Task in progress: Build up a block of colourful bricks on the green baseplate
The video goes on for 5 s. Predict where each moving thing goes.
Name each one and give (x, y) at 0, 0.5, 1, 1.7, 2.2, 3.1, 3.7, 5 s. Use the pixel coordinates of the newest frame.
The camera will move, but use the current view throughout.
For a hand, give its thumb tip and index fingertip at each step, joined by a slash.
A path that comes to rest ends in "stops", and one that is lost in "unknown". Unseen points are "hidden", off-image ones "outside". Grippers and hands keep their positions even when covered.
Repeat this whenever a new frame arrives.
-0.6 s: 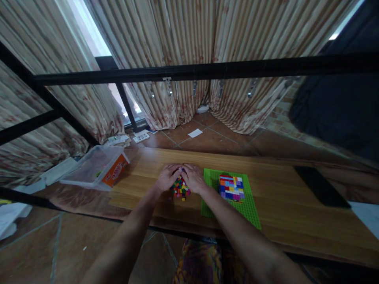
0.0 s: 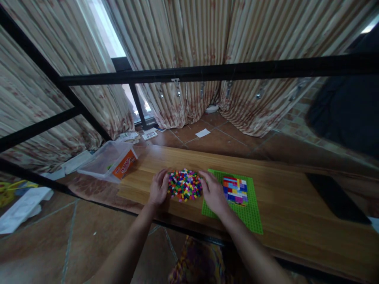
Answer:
small toy brick: hidden hidden hidden hidden hidden (239, 201) (248, 193) (235, 188)
left hand: (167, 176)/(169, 170) (164, 175)/(167, 172) (164, 175)/(166, 173) (161, 185)/(164, 177) stops
right hand: (202, 180)/(197, 174) (209, 202)/(202, 198) (215, 230)/(208, 226) (217, 225)/(211, 223) (201, 198)/(201, 193) (242, 204)/(237, 200) (250, 193)/(247, 192) (239, 192)/(232, 189)

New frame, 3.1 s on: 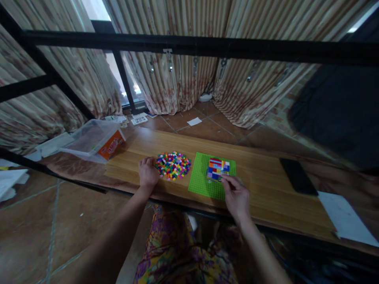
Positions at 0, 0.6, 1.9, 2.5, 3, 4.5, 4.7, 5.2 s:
small toy brick: (221, 178) (229, 173) (219, 169) (221, 168) (221, 168) hidden hidden hidden
small toy brick: hidden hidden hidden hidden hidden hidden (184, 172) (199, 175)
right hand: (223, 180)/(219, 179) (231, 172)/(229, 172) (221, 172)/(216, 170) (222, 176)/(217, 169) (223, 176)/(219, 168) (189, 174)/(185, 172) (186, 173)/(183, 172) (200, 175)/(197, 174)

